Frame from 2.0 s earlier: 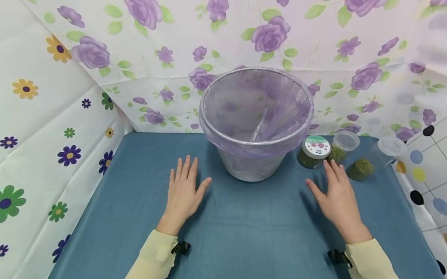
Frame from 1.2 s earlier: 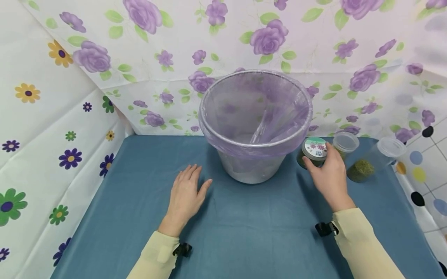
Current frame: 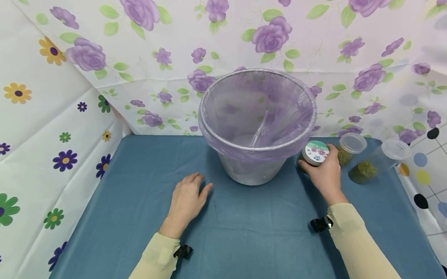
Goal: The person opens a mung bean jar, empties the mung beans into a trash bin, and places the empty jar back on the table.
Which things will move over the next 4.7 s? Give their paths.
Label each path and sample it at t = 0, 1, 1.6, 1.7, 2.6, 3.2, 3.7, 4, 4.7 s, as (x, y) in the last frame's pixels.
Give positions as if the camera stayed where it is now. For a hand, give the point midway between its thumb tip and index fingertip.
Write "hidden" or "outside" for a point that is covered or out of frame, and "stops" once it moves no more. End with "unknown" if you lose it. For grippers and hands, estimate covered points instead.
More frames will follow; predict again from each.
short clear jar of mung beans: (313, 157) (302, 182) (273, 198) (270, 198) (267, 197) (268, 199) stops
round jar lid with floral label and white inside: (316, 150) (303, 177) (272, 194) (269, 194) (260, 194) (257, 195) (257, 194) (258, 194) (256, 198)
left hand: (206, 180) (211, 179) (228, 182) (234, 182) (260, 190) (260, 191) (260, 192) (260, 191) (258, 195)
right hand: (310, 151) (295, 177) (265, 193) (262, 193) (254, 193) (257, 194) (257, 195) (258, 194) (256, 198)

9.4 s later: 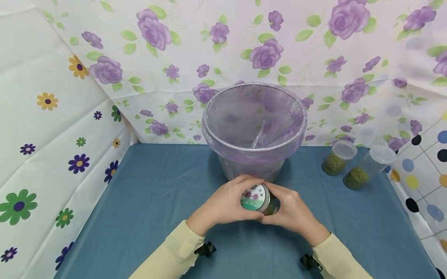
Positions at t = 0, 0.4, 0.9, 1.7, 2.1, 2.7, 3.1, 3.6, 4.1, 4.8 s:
round jar lid with floral label and white inside: (254, 197) (253, 197) (252, 200) (253, 202) (252, 200) (254, 202) (253, 201) (252, 201) (248, 197) (230, 196)
left hand: (260, 197) (259, 195) (260, 200) (260, 202) (261, 200) (259, 204) (260, 203) (260, 202) (256, 197) (236, 193)

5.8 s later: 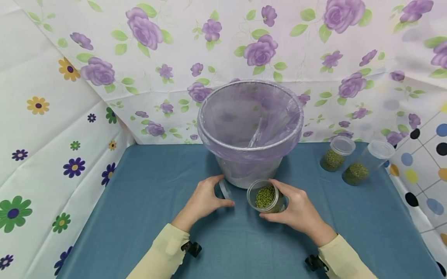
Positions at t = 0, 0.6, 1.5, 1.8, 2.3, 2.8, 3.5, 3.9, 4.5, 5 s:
short clear jar of mung beans: (266, 198) (267, 198) (266, 196) (267, 196) (270, 195) (276, 191) (310, 171) (331, 153) (338, 127) (331, 108)
round jar lid with floral label and white inside: (224, 191) (225, 191) (222, 195) (222, 195) (223, 199) stops
left hand: (227, 187) (226, 187) (220, 194) (219, 195) (220, 198) (219, 196) (192, 146) (190, 119) (202, 114) (201, 117)
right hand: (262, 196) (262, 196) (263, 195) (264, 195) (265, 194) (271, 191) (304, 171) (323, 153) (329, 127) (321, 111)

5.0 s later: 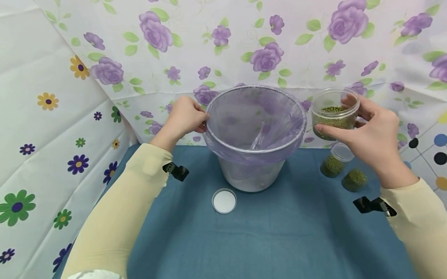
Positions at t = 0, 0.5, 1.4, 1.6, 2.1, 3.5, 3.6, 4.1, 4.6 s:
short clear jar of mung beans: (335, 114) (324, 99) (319, 92) (315, 94) (308, 97) (298, 97) (298, 98) (295, 98) (294, 97)
right hand: (325, 116) (317, 108) (310, 98) (308, 99) (304, 100) (296, 99) stops

